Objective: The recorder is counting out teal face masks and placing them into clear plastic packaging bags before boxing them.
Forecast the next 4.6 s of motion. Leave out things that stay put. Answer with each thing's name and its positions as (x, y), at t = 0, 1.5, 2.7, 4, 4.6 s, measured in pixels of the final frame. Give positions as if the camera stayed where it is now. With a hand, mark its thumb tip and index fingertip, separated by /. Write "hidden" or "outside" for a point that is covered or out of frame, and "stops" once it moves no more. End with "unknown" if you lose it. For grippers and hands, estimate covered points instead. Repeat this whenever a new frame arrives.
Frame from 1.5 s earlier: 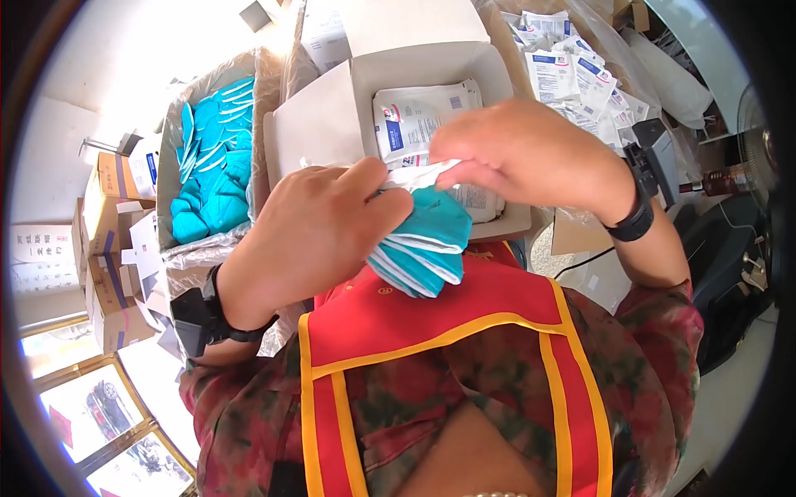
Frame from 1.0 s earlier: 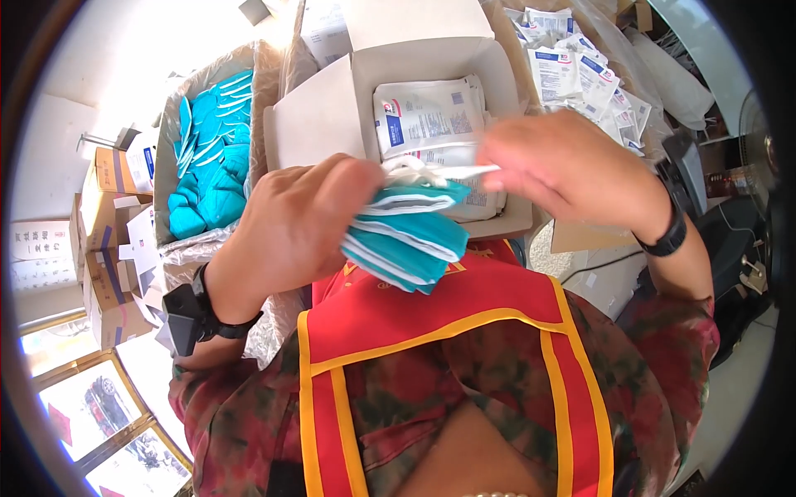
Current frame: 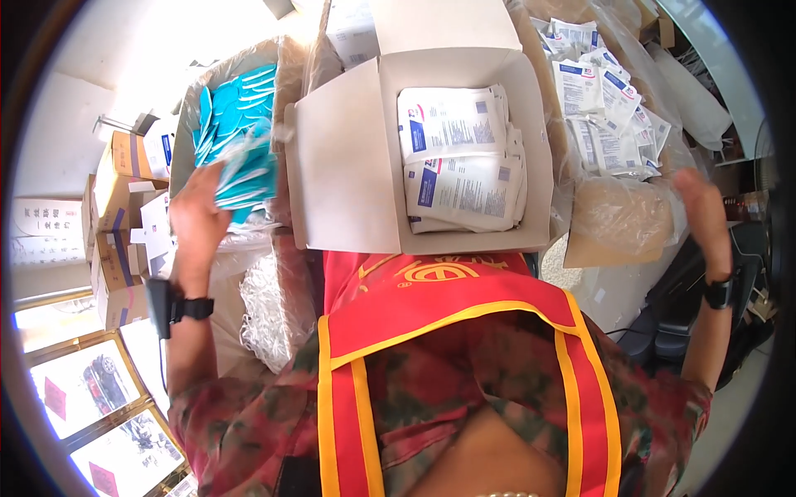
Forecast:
stack of teal face masks: (243, 171) (413, 259) (422, 257) stops
left hand: (231, 202)/(241, 170) (373, 235)/(412, 212) (383, 234)/(405, 209) (376, 230)/(406, 197) (388, 231)/(418, 186)
right hand: (680, 187)/(680, 190) (441, 223)/(453, 212) (457, 198)/(450, 189) (446, 199)/(459, 229) (462, 219)/(465, 237)

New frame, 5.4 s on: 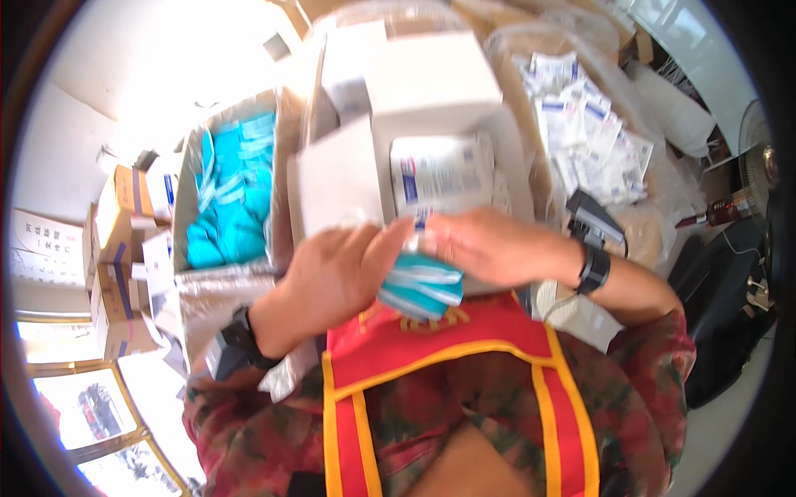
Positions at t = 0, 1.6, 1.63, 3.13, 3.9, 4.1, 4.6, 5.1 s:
stack of teal face masks: (417, 282) (425, 325) (422, 320) (424, 289) (237, 171) (229, 138) (219, 168) (257, 120)
handful of small white plastic strap clips: hidden hidden hidden hidden hidden (601, 235) (490, 194) (423, 240)
left hand: (373, 271)/(400, 225) (392, 302)/(425, 302) (388, 300)/(422, 298) (383, 275)/(406, 249) (236, 197)/(220, 169) (212, 149)/(214, 132) (217, 157)/(286, 106) (251, 115)/(335, 72)
right hand: (428, 249)/(428, 243) (433, 254)/(427, 250) (439, 250)/(437, 246) (454, 252)/(455, 271) (592, 220)/(586, 228) (587, 189)/(576, 210) (485, 151)/(459, 182) (397, 190)/(388, 233)

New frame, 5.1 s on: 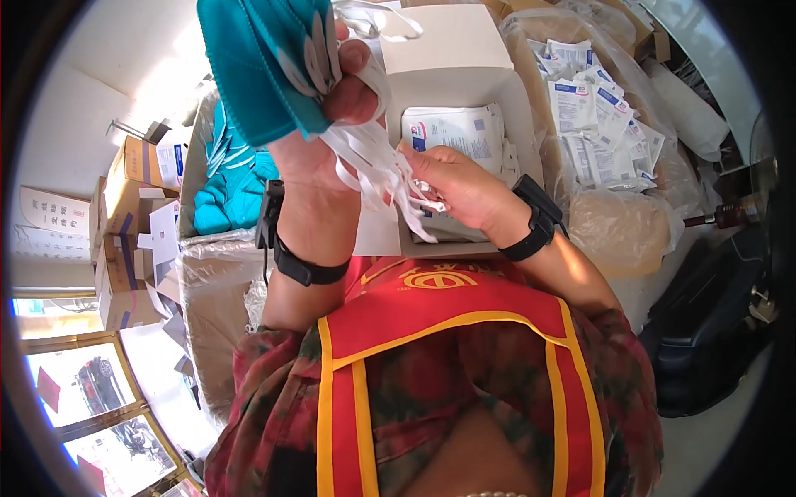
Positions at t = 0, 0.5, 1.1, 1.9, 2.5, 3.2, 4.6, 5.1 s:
stack of teal face masks: (267, 62) (256, 64) (339, 141) (353, 211) (273, 54) (279, 41) (338, 56) (430, 53)
handful of small white plastic strap clips: (427, 195) (442, 229) hidden hidden hidden (428, 208) (477, 188) (427, 212)
left hand: (262, 58)/(344, 21) (238, 54)/(302, 27) (269, 138)/(301, 115) (328, 209)/(312, 174) (248, 62)/(281, 36) (266, 27)/(325, 16) (271, 59)/(320, 34) (409, 57)/(373, 27)
right hand: (402, 143)/(392, 189) (407, 189)/(406, 226) (483, 175)/(482, 199) (575, 288)/(576, 296) (528, 123)/(517, 163) (417, 152)/(390, 204) (455, 154)/(436, 178) (408, 173)/(378, 186)

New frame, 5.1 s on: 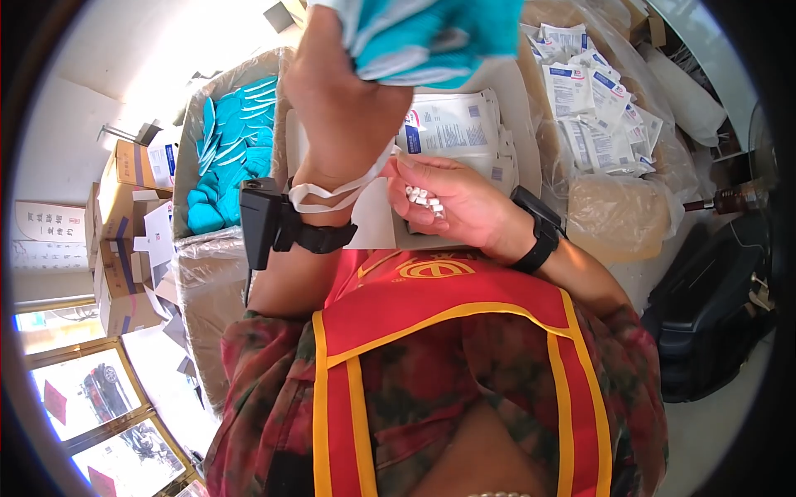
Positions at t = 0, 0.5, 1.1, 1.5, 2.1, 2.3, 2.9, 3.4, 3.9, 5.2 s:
stack of teal face masks: (423, 35) (466, 68) (391, 15) (361, 14) (285, 15) (196, 21) (282, 45) (292, 29) (271, 33) (353, 148)
handful of small white plastic strap clips: (424, 200) hidden hidden hidden hidden hidden (493, 191) (443, 194) (437, 229) hidden
left hand: (400, 40)/(361, 9) (430, 79)/(405, 58) outside outside outside (200, 13)/outside (250, 50)/(310, 17) outside outside (313, 152)/(310, 123)
right hand: (403, 160)/(372, 175) (397, 161)/(390, 167) (402, 175)/(379, 175) (403, 184)/(384, 143) (391, 195)/(387, 209) (423, 185)/(426, 209) (452, 152)/(448, 172) (416, 161)/(389, 160) (399, 204)/(374, 221) (556, 258)/(558, 284)

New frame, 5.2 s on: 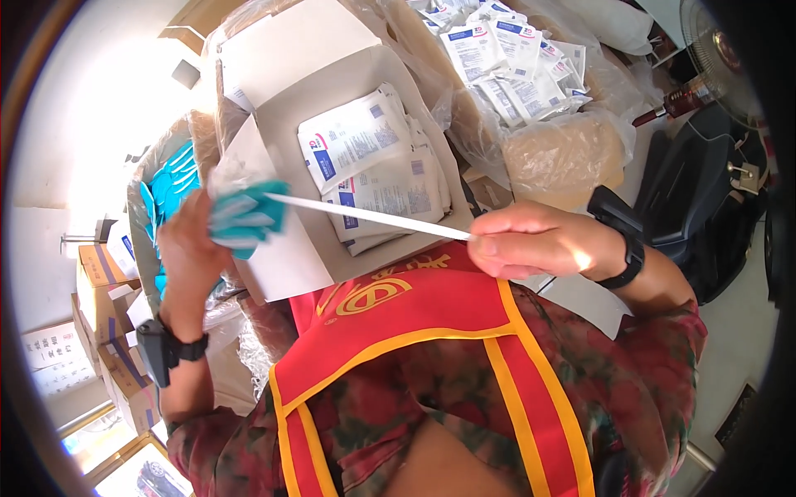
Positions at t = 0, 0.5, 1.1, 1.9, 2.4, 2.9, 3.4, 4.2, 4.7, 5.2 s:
stack of teal face masks: (246, 215) (178, 199) (264, 196) (330, 194) (412, 82) (387, 109) (365, 139) (324, 153) (352, 285) (187, 263)
left hand: (229, 219)/(215, 195) (167, 212)/(153, 196) (251, 213)/(231, 187) (334, 198)/(283, 141) (294, 186)/(274, 141) (336, 177)/(371, 131) (296, 172)/(318, 135) (313, 190)/(300, 163) (323, 327)/(307, 318) (208, 303)/(194, 299)
right hand: (484, 251)/(498, 275) (595, 192)/(588, 196) (593, 224)/(582, 224) (387, 187)/(334, 145) (432, 47)/(417, 25) (392, 70)/(373, 60) (393, 97)/(357, 108) (357, 236)/(343, 241) (438, 305)/(446, 289) (522, 220)/(537, 216)

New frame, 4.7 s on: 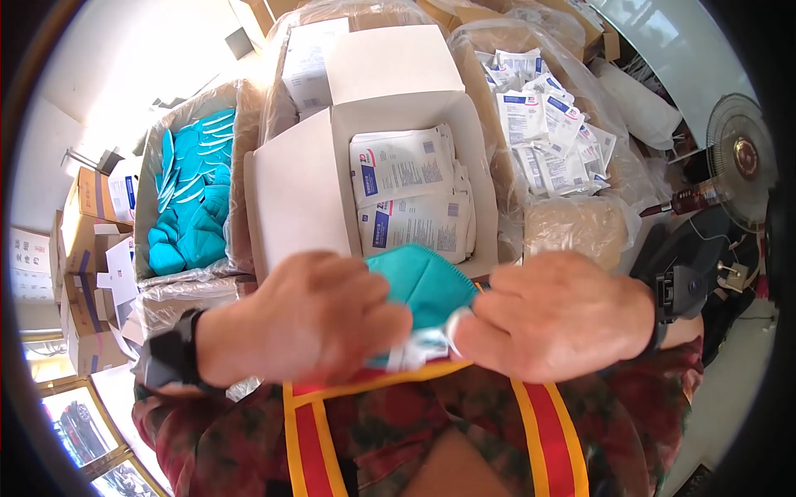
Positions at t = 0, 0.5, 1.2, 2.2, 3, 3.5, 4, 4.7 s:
stack of teal face masks: (413, 296) (244, 224) (360, 165) (281, 156) (354, 153) (323, 237) (405, 156) (406, 177)
bunch of white elastic mask straps: hidden (567, 240) (428, 236) (517, 211) (419, 217) (606, 244) (460, 213) (446, 230)
left hand: (363, 329)/(359, 316) (237, 273)/(229, 264) (334, 192)/(335, 172) (259, 198)/(243, 180) (334, 191)/(334, 171) (292, 267)/(298, 246) (396, 184)/(377, 152) (356, 169)/(378, 161)
right hand: (484, 328)/(497, 315) (557, 275)/(565, 274) (415, 261)/(392, 248) (527, 215)/(510, 201) (402, 228)/(389, 221) (611, 249)/(576, 257) (439, 175)/(421, 143) (458, 186)/(417, 206)

